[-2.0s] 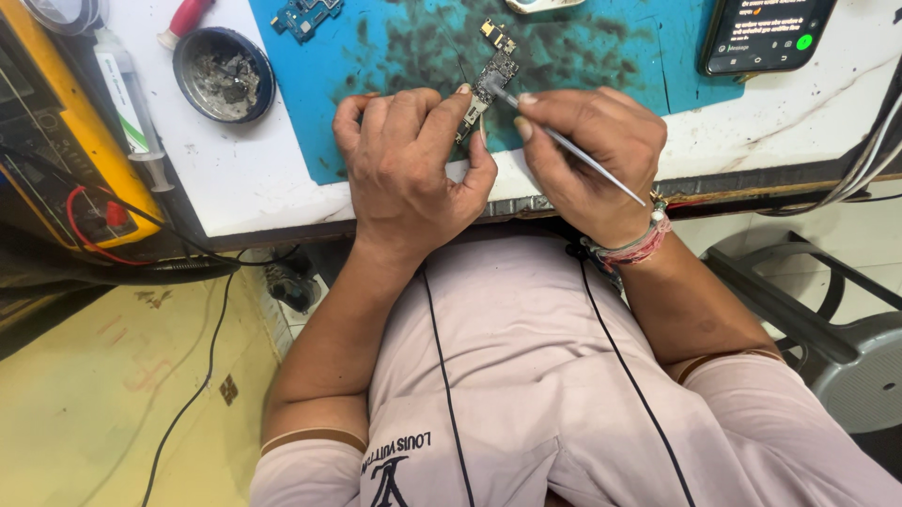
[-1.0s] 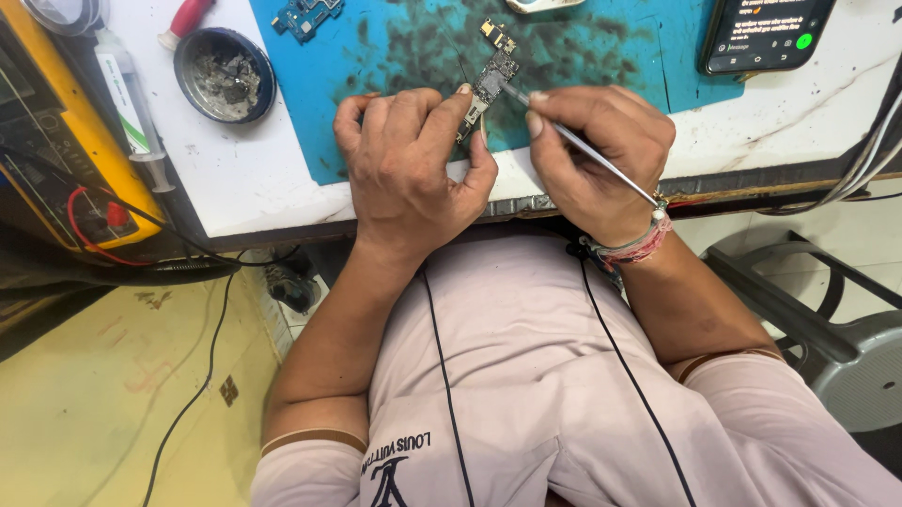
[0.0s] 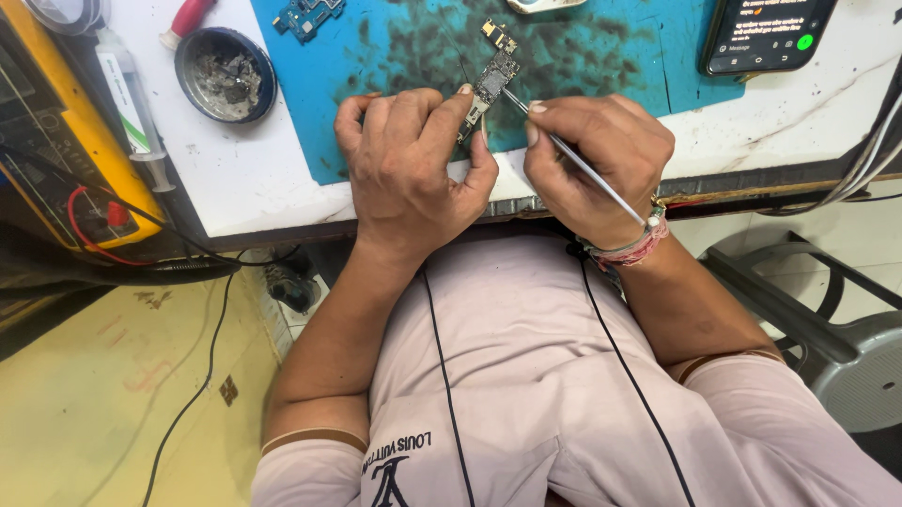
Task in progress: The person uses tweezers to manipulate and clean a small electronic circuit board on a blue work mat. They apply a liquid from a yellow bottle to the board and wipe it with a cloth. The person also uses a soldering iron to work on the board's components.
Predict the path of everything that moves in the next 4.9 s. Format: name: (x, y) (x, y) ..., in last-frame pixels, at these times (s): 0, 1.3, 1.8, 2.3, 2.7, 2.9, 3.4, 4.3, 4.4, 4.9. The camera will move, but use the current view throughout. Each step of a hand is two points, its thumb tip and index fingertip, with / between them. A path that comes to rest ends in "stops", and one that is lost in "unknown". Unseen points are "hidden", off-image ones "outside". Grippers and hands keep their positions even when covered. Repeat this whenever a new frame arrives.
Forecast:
metal tweezers: (575, 158) (778, 38) (678, 206) (605, 229) (524, 234) (542, 221) (513, 204) (569, 127) (564, 126) (561, 132)
narrow phone circuit board: (489, 87) (466, 93) (452, 90) stops
light blue cleaning cloth: hidden hidden (561, 231) (517, 217) (494, 191) (500, 215) (513, 128) (496, 124) (495, 122) (491, 132)
left hand: (477, 135)/(465, 91) (483, 123)/(465, 66) (548, 215)/(567, 179) (500, 170)/(528, 149) (486, 149)/(528, 144) (482, 155)/(528, 153) (509, 168)/(522, 98) (470, 152)/(426, 54) (473, 156)/(435, 53) (476, 158)/(441, 51)
right hand: (534, 129)/(537, 117) outside (618, 217)/(630, 191) (554, 214)/(573, 191) (517, 230)/(513, 206) (508, 227)/(529, 203) (509, 208)/(505, 175) (523, 123)/(521, 100) (522, 126)/(517, 104) (514, 123)/(512, 100)

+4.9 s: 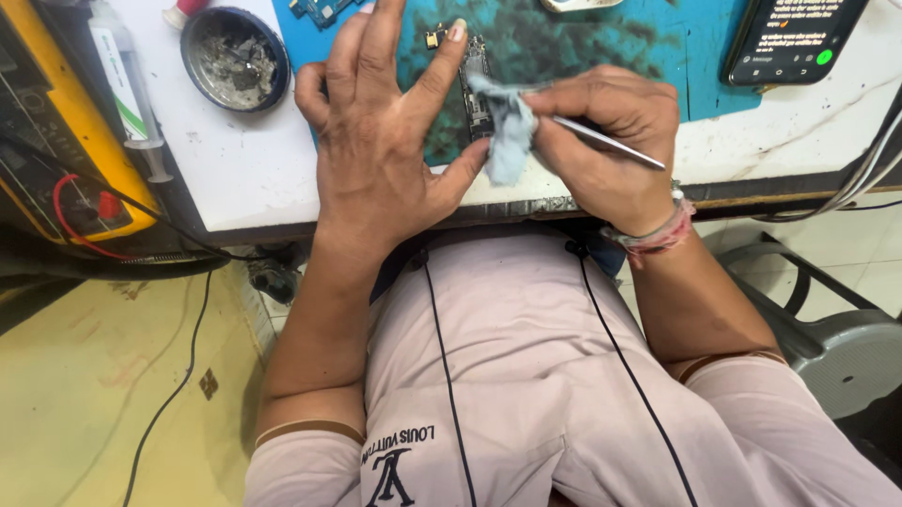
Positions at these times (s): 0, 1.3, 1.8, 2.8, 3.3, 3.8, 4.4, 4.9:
metal tweezers: (581, 130) (585, 133) (566, 149) (637, 139) (599, 163) (555, 150) (559, 141) (553, 146)
narrow phone circuit board: (475, 85) (476, 86) (477, 77) (489, 99) (490, 55) stops
light blue cleaning cloth: (507, 127) (511, 128) (500, 126) (561, 90) (530, 129) (494, 122) stops
left hand: (488, 153)/(460, 39) (520, 133)/(441, 27) (493, 155)/(453, 70) (471, 140)/(437, 58) (471, 117)/(444, 117) (471, 141)/(456, 92) (472, 132)/(459, 93) (474, 129)/(460, 92)
right hand: (532, 118)/(532, 94) (536, 112)/(545, 97) (526, 123)/(529, 110) (590, 105)/(602, 90) (552, 130)/(565, 123) (520, 125)/(524, 108) (514, 119)/(522, 104) (513, 119)/(524, 105)

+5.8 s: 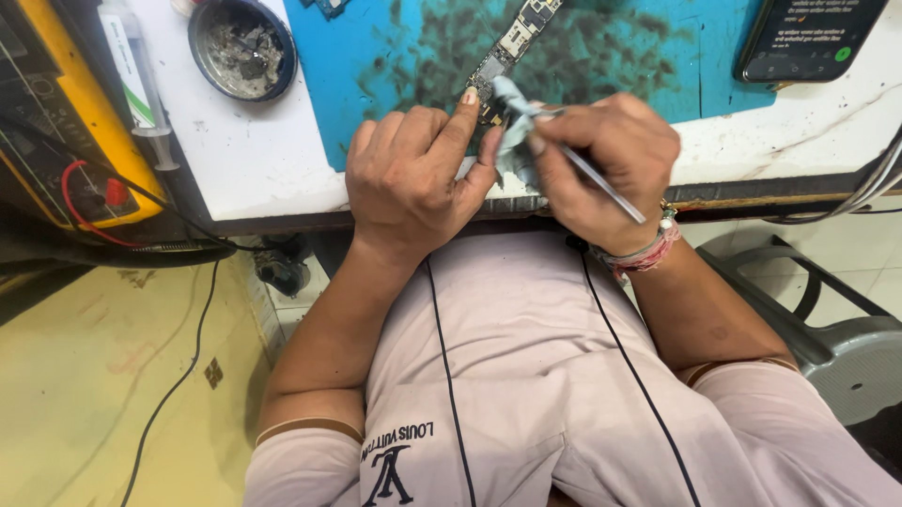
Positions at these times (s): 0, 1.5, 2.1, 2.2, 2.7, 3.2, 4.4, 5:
metal tweezers: (578, 163) (591, 144) (590, 143) (588, 144) (633, 155) (665, 187) (841, 133) (839, 142)
light blue cleaning cloth: (519, 127) (523, 108) (524, 109) (522, 112) (554, 110) (523, 214) hidden hidden
left hand: (489, 133)/(471, 99) (489, 129)/(489, 81) (488, 130)/(488, 85) (489, 132)/(490, 87) (491, 134)/(488, 85) (494, 204)/(511, 181) (472, 122)/(458, 70) (484, 121)/(445, 55)
right hand: (538, 131)/(549, 122) (544, 109)/(554, 99) (544, 112)/(552, 99) (544, 111)/(551, 98) (578, 115)/(590, 108) (708, 179)/(647, 173) (779, 104)/(806, 95) (786, 111)/(807, 97)

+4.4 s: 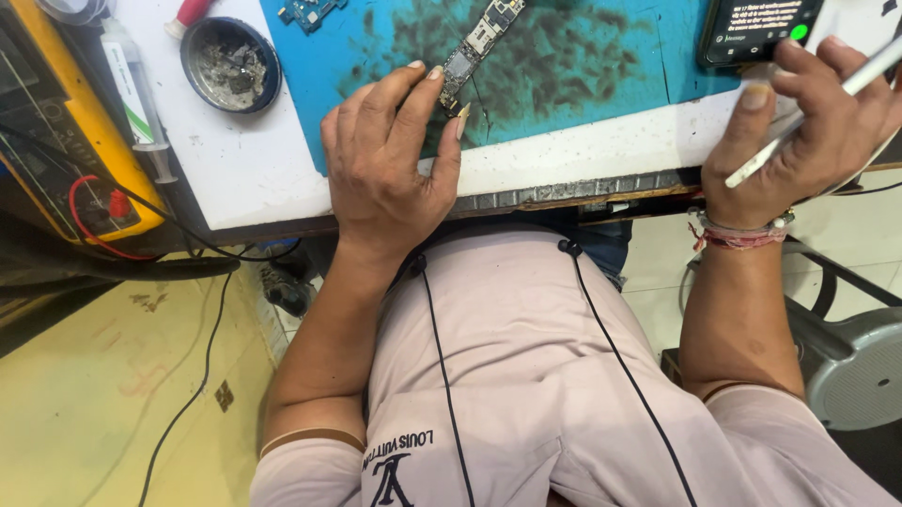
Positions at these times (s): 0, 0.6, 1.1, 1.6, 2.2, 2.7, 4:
metal tweezers: (820, 111) (819, 120) (819, 122) (805, 122) (585, 159) (589, 165) (606, 117)
left hand: (453, 121)/(434, 71) (465, 119)/(422, 57) (468, 122)/(432, 65) (468, 123)/(433, 68) (474, 151)/(472, 126) (488, 171)/(471, 162) (481, 148)/(455, 134)
right hand: (755, 87)/(783, 77) (763, 93)/(783, 78) (773, 101)/(780, 86) (768, 173)/(840, 65) (534, 147)/(513, 143) (535, 162)/(531, 147) (559, 115)/(569, 88)

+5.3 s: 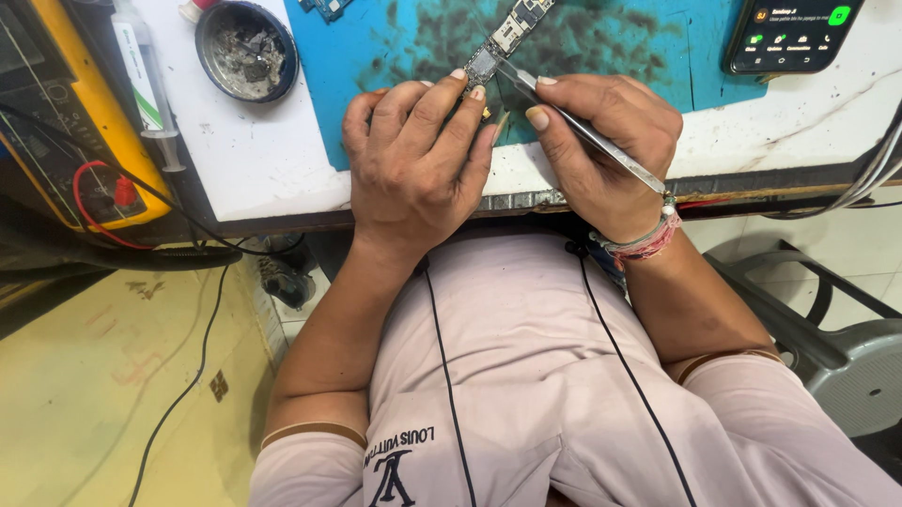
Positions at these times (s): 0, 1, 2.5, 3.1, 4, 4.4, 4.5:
metal tweezers: (581, 127) (590, 116) (597, 114) (596, 109) (603, 105) stops
right hand: (532, 109)/(546, 89) (542, 92)/(553, 77) (544, 90)/(554, 75) (546, 88)/(555, 71) (552, 83)/(559, 64) stops

